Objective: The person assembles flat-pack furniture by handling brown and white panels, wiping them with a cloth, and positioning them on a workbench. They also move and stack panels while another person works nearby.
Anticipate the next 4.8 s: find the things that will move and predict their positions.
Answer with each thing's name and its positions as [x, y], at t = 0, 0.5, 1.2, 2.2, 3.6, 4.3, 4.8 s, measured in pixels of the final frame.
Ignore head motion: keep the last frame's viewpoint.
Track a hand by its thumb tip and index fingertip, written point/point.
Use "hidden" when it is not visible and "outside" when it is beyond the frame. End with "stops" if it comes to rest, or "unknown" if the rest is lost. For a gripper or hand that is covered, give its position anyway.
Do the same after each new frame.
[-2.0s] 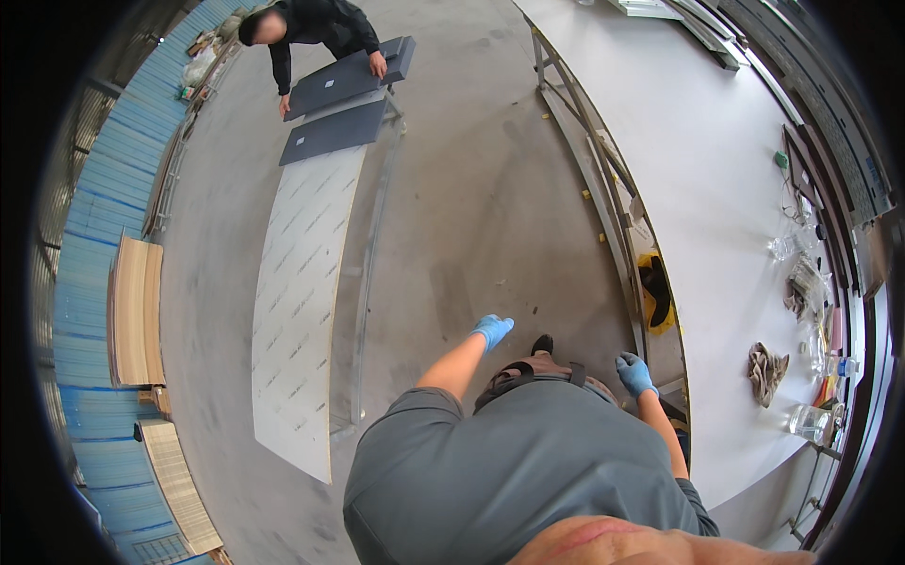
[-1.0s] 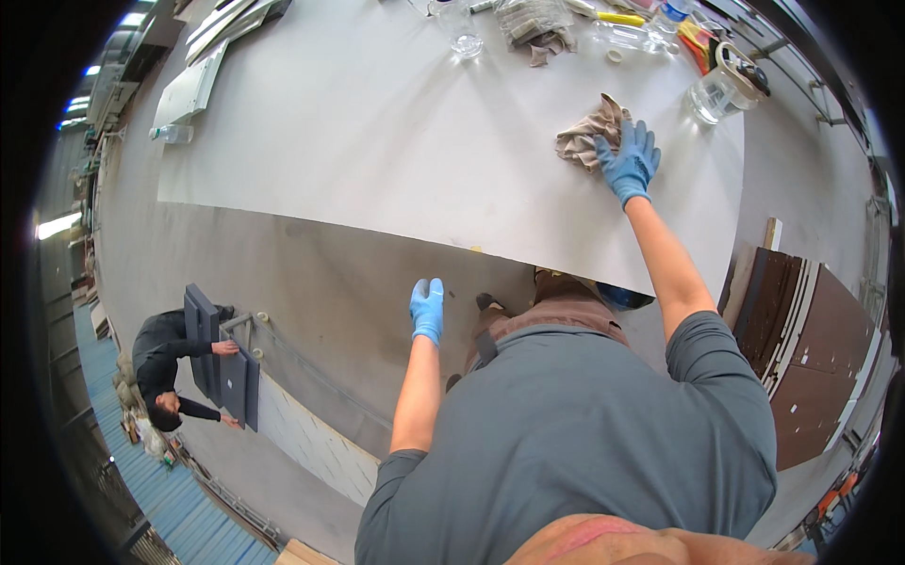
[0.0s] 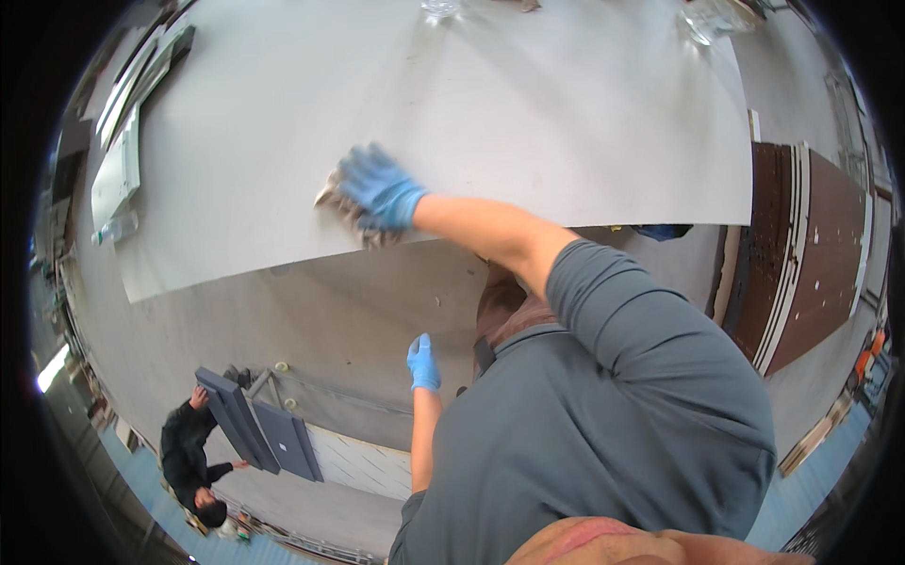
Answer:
crumpled beige cloth: [353, 209] [628, 132] [696, 194] [604, 195] [247, 248] [200, 229] [173, 247]
left hand: [424, 334]/[425, 335] [433, 305]/[433, 307] [444, 298]/[441, 299] [444, 297]/[441, 301] [347, 350]/[356, 351] [285, 361]/[296, 362] [265, 370]/[278, 371]
right hand: [358, 217]/[337, 182] [637, 129]/[654, 108] [695, 194]/[723, 177] [613, 206]/[624, 169] [254, 248]/[238, 219] [202, 228]/[189, 205] [175, 246]/[164, 228]

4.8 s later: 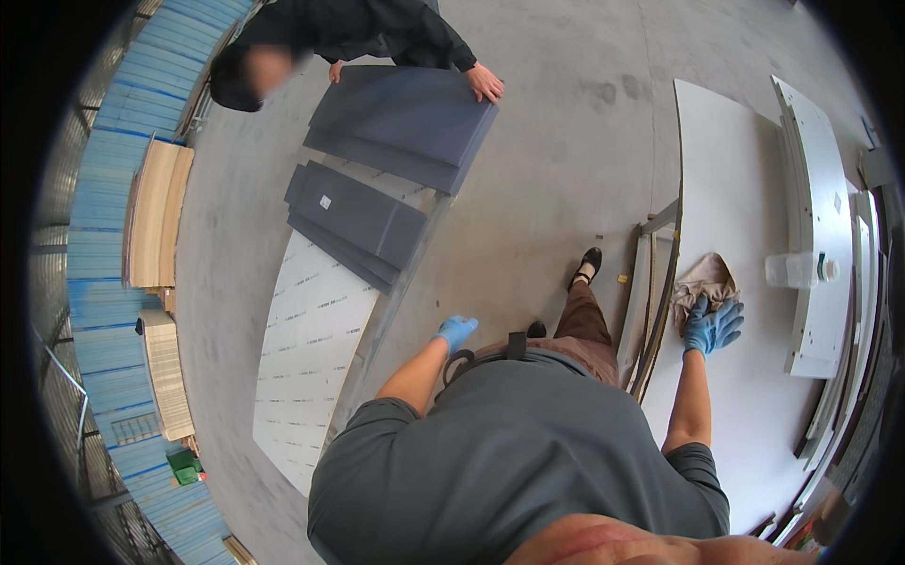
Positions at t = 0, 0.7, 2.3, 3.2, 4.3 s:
crumpled beige cloth: [704, 288] [693, 108] hidden hidden hidden
left hand: [477, 321]/[467, 321] [500, 237]/[488, 243] [554, 270]/[566, 284] [582, 265]/[598, 266] [585, 332]/[594, 333]
right hand: [703, 298]/[733, 299] [688, 129]/[713, 124] [566, 90]/[573, 90] [532, 106]/[539, 105] [478, 226]/[481, 213]

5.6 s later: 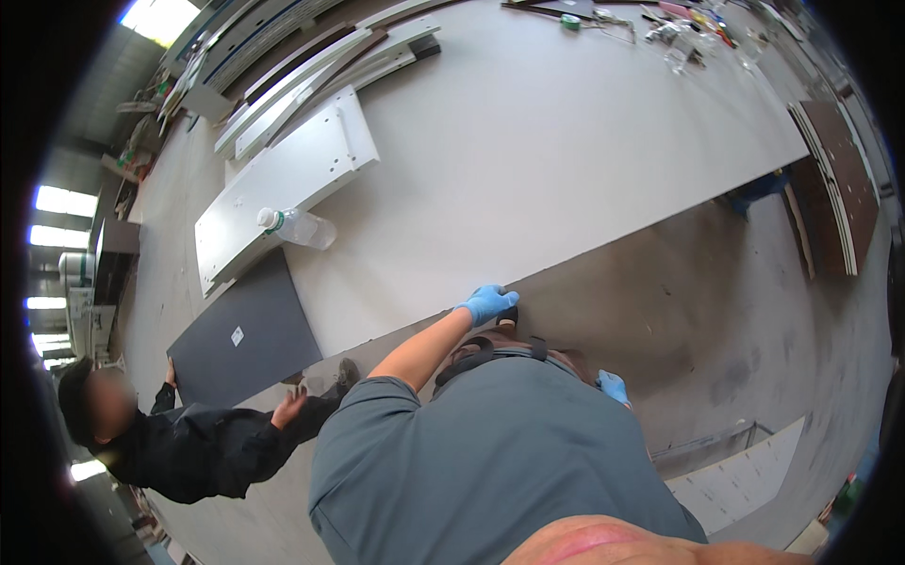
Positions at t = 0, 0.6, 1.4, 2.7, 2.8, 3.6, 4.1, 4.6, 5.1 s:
clear plastic bottle with green and white top: [300, 227] [300, 227] [305, 221] [464, 76] [466, 60] hidden hidden hidden hidden
left hand: [515, 298]/[508, 299] [495, 235]/[474, 235] [288, 195]/[268, 195] [447, 43]/[410, 31] [518, 65]/[476, 52] [781, 193]/[773, 170] [796, 210]/[783, 202] [816, 217]/[805, 216] [858, 259]/[852, 256]
right hand: [599, 369]/[593, 375] [661, 351]/[657, 359] [627, 299]/[627, 300] [675, 363]/[668, 372] [701, 354]/[692, 362] [775, 304]/[768, 310] [800, 338]/[794, 344] [824, 326]/[818, 329] [827, 343]/[822, 346]

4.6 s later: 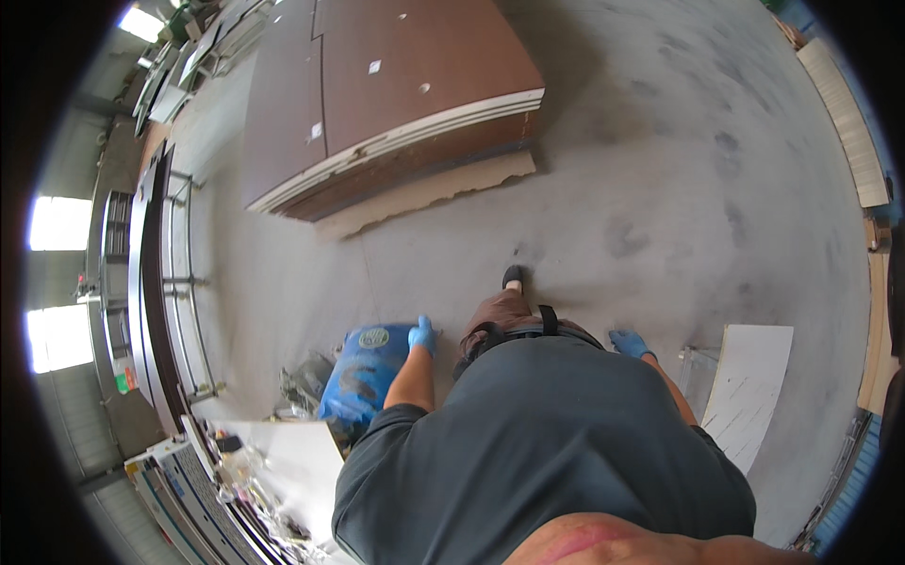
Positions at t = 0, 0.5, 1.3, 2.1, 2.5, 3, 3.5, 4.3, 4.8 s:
left hand: [426, 311]/[428, 329] [515, 111]/[506, 121] [542, 98]/[552, 105] [550, 93]/[555, 88] [542, 94]/[537, 90] [544, 89]/[544, 90] [545, 93]/[544, 89] [547, 111]/[535, 92] [544, 112]/[533, 92]
right hand: [613, 330]/[612, 337] [646, 265]/[645, 274] [621, 77]/[623, 86] [518, 55]/[530, 75] stops

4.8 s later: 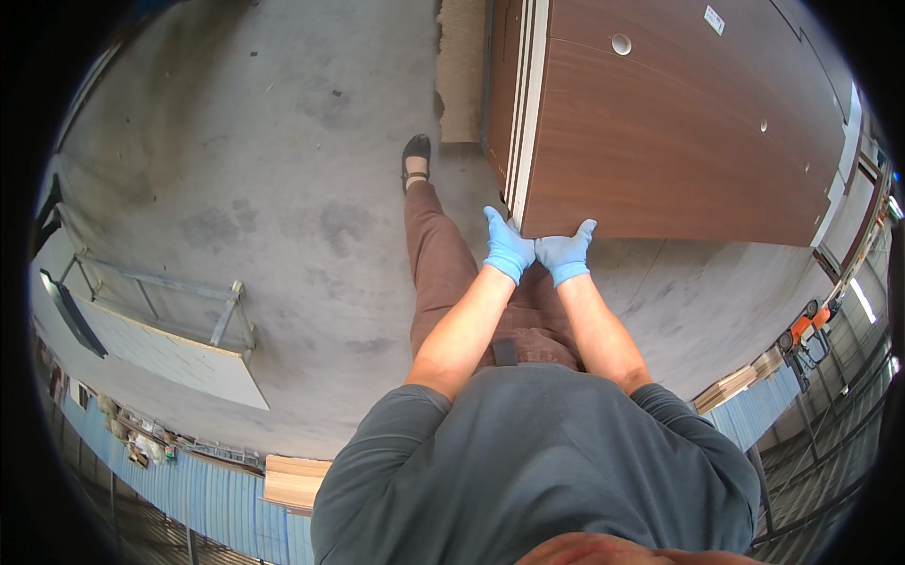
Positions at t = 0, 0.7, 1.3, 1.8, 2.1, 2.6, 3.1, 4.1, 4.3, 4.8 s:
left hand: [484, 203]/[530, 199] [475, 204]/[531, 200] [485, 206]/[537, 203] [488, 200]/[538, 209] [499, 193]/[509, 207] [615, 248]/[607, 207] [676, 232]/[675, 196] [776, 251]/[775, 230] [782, 244]/[782, 224] [804, 235]/[807, 217]
right hand: [593, 217]/[553, 200] [595, 215]/[555, 199] [597, 214]/[563, 205] [597, 218]/[559, 207] [593, 234]/[557, 234] [606, 327]/[591, 324] [644, 314]/[634, 312] [726, 303]/[722, 306] [754, 292]/[751, 293] [769, 283]/[767, 285]

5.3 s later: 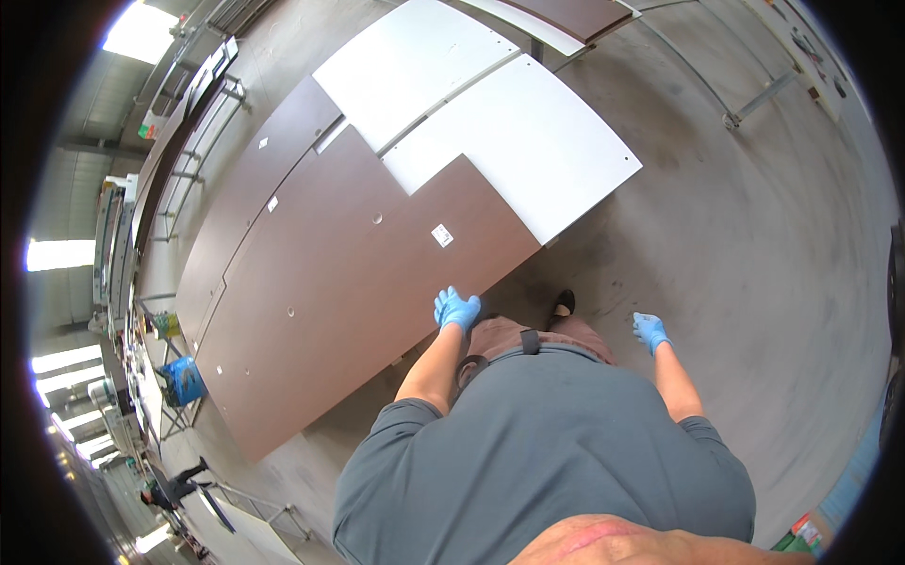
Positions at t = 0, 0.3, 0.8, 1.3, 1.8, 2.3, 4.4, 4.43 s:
left hand: [475, 299]/[448, 287] [490, 294]/[463, 282] [444, 306]/[424, 313] [490, 379]/[484, 389] [486, 362]/[479, 372] [486, 349]/[479, 357] [413, 452]/[418, 453] [412, 455]/[416, 456]
right hand: [633, 313]/[633, 320] [639, 293]/[640, 300] [605, 260]/[611, 268] [572, 228]/[576, 233] [594, 246]/[601, 248] [616, 259]/[624, 263] [460, 348]/[474, 336] [453, 351]/[467, 339]

